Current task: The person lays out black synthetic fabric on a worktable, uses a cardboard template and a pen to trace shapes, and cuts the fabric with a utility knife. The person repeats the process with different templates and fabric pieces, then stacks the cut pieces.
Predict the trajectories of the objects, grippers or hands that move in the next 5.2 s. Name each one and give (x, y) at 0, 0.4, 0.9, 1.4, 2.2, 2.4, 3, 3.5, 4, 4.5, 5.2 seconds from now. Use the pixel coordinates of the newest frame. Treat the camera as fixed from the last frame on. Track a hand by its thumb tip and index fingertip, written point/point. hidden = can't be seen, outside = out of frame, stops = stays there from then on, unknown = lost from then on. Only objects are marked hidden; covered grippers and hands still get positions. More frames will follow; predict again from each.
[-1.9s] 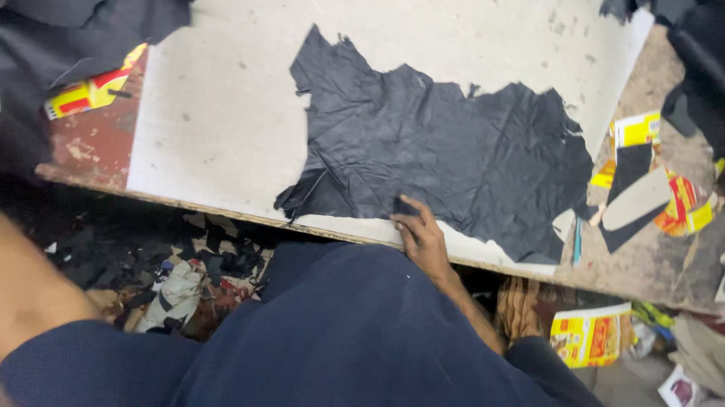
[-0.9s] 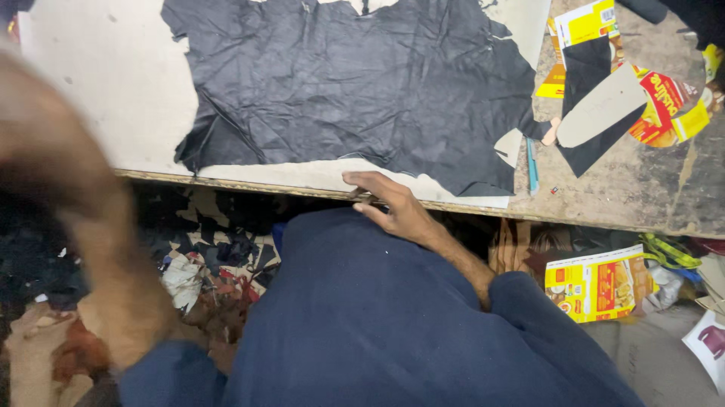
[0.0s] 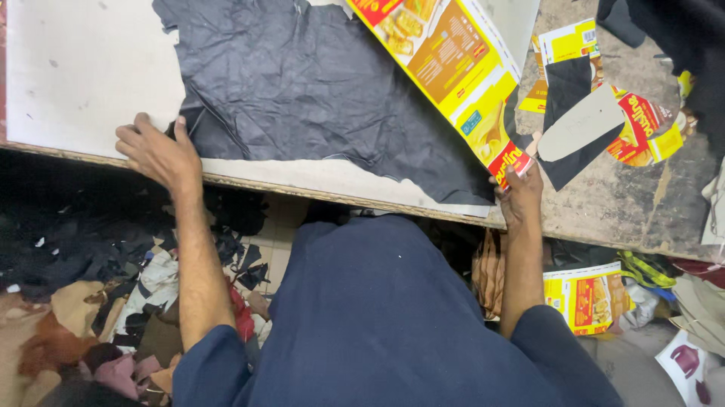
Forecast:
black leather-like sheet: (317, 90) (291, 83) (332, 45) (342, 35) stops
large yellow printed cardboard template: (442, 57) (413, 126) (371, 126) (341, 116) (327, 106) (314, 91) (378, 30) (375, 110) (343, 101) (340, 92) (331, 95)
left hand: (183, 124)/(143, 117) (177, 120)/(163, 122) (175, 122)/(160, 124) (170, 124)/(156, 119) (280, 129)/(271, 68) (308, 91)/(300, 3) (318, 81)/(318, 72) (231, 76)/(226, 60) (276, 112)/(264, 70) (304, 122)/(291, 63) (302, 134)/(296, 66)
right hand: (509, 166)/(515, 154) (531, 175)/(535, 155) (495, 155)/(497, 139) (465, 146)/(467, 136) (464, 142)/(470, 129) (482, 127)/(484, 115) (459, 129)/(470, 105) (474, 163)/(491, 150) (439, 160)/(451, 151) (449, 145)/(462, 133) (420, 162)/(433, 141)

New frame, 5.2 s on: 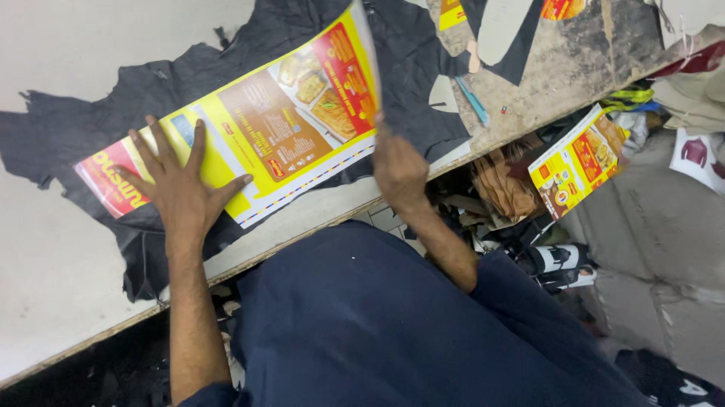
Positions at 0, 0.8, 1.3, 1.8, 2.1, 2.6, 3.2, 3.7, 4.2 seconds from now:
large yellow printed cardboard template: (255, 130) (283, 112) (278, 119) (266, 123) (268, 118) (275, 116) (280, 113) (290, 114) (286, 112)
blue utility knife: (471, 101) (471, 101) (471, 101) (471, 101) (465, 85) (471, 86) (450, 118) (423, 141) (419, 132)
left hand: (254, 183)/(200, 122) (266, 169)/(220, 109) (259, 162)/(215, 105) (265, 159)/(210, 107) (277, 168)/(207, 104) (283, 159)/(212, 98) (285, 154)/(216, 96) (284, 152)/(217, 92) (286, 146)/(254, 104)
right hand: (380, 138)/(381, 112) (415, 124)/(425, 106) (416, 124)/(425, 107) (442, 114)/(439, 98) (467, 96)/(472, 77) (475, 98)/(479, 86) (440, 122)/(440, 102) (422, 142)/(414, 120) (421, 136)/(409, 119)

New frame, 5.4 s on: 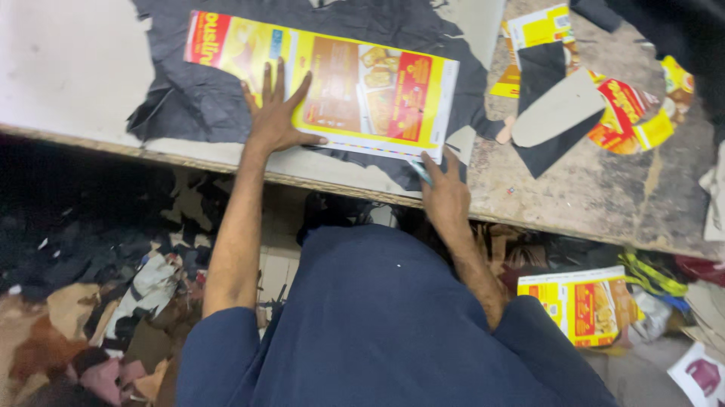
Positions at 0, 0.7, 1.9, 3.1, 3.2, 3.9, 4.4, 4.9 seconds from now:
large yellow printed cardboard template: (331, 85) (316, 88) (319, 94) (334, 82) (334, 82) (331, 98) (327, 95) (325, 89)
blue utility knife: (419, 171) (494, 154) (436, 204) (204, 8) (199, 8) (319, 41) (475, 69) (451, 65)
left hand: (326, 148)/(310, 72) (386, 135)/(382, 77) (426, 169)/(447, 86) (302, 99)/(236, 43) (304, 99)/(242, 42) (292, 104)/(220, 36) (289, 101)/(218, 34) (299, 99)/(284, 42)
right hand: (423, 180)/(424, 154) (497, 164)/(499, 151) (431, 203)/(439, 188) (194, 10)/outside (197, 11)/outside (327, 48)/(320, 41) (479, 72)/(472, 66) (454, 78)/(450, 68)

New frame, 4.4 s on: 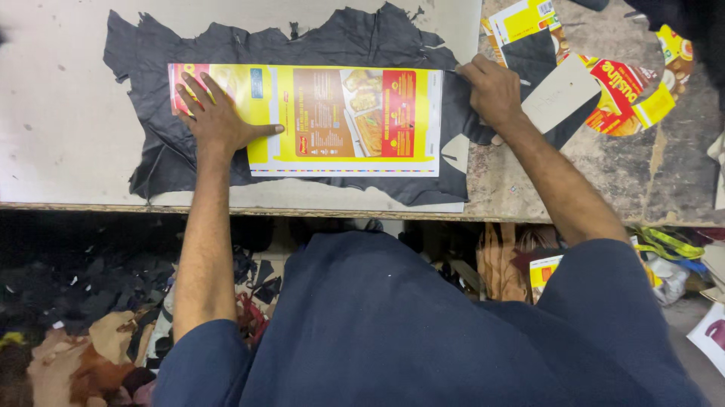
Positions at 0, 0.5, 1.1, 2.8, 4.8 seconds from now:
blue utility knife: (462, 71) (438, 78) (271, 173) (343, 162) (263, 208)
left hand: (281, 131)/(200, 76) (290, 127)/(266, 75) (278, 155)/(332, 125) (190, 77)/(209, 63) (219, 85)/(222, 80)
right hand: (467, 74)/(460, 70) (443, 91)/(437, 81) (285, 184)/(269, 175) (355, 171)/(343, 157) (262, 209)/(264, 194)

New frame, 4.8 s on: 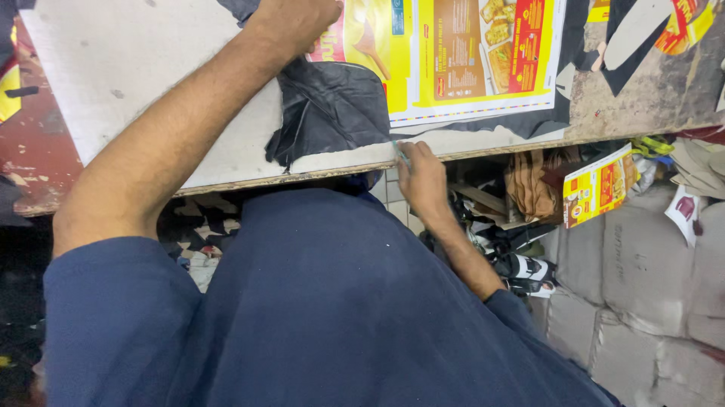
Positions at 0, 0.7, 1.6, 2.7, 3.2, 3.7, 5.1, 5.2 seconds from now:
black leather-like sheet: (334, 107) (334, 107) (334, 107) (334, 107) (334, 107) outside outside outside
blue utility knife: (401, 155) (305, 11) (526, 32) outside outside (414, 91) (473, 79) (454, 102)
left hand: (318, 16)/(322, 8) (331, 20)/(327, 20) (345, 69)/outside unknown
right hand: (398, 156)/(401, 140) (301, 14)/(305, 1) (502, 52)/(525, 14) outside outside (411, 100)/(413, 80) (466, 80)/(473, 70) (452, 103)/(458, 97)

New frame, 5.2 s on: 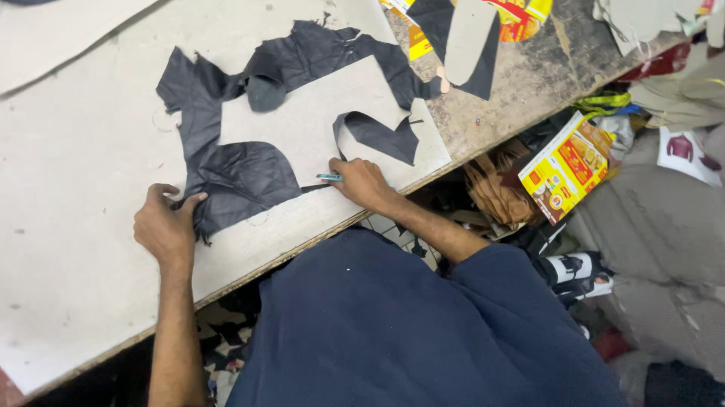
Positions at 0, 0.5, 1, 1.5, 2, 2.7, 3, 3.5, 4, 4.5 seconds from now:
black leather-like sheet: (278, 68) (264, 71) (258, 77) (261, 74) (249, 82) (215, 115) (216, 121) (210, 125) (209, 130) (214, 131)
blue utility knife: (330, 176) (453, 48) (470, 38) (474, 32) (318, 164) (256, 201) (263, 199) (250, 208) (255, 209) (247, 216)
small beige rounded template: (469, 40) (469, 40) (470, 22) (467, 20) (286, 141) (246, 187) (252, 187) (246, 190) stops
left hand: (202, 193)/(173, 193) (255, 185)/(239, 162) (233, 201)/(194, 188) (225, 218)/(184, 197) (195, 219)/(180, 216) (195, 215)/(185, 214) (191, 214)/(181, 215) (191, 217)/(183, 211) (183, 214)/(171, 213) (175, 212)/(170, 206)
right hand: (327, 179)/(333, 170) (431, 65)/(452, 45) (442, 49)/(500, 17) (451, 43)/(496, 9) (295, 167)/(311, 144) (253, 212)/(231, 185) (249, 211)/(247, 172) (237, 220)/(235, 181) (241, 222)/(235, 183) (243, 225)/(224, 197)

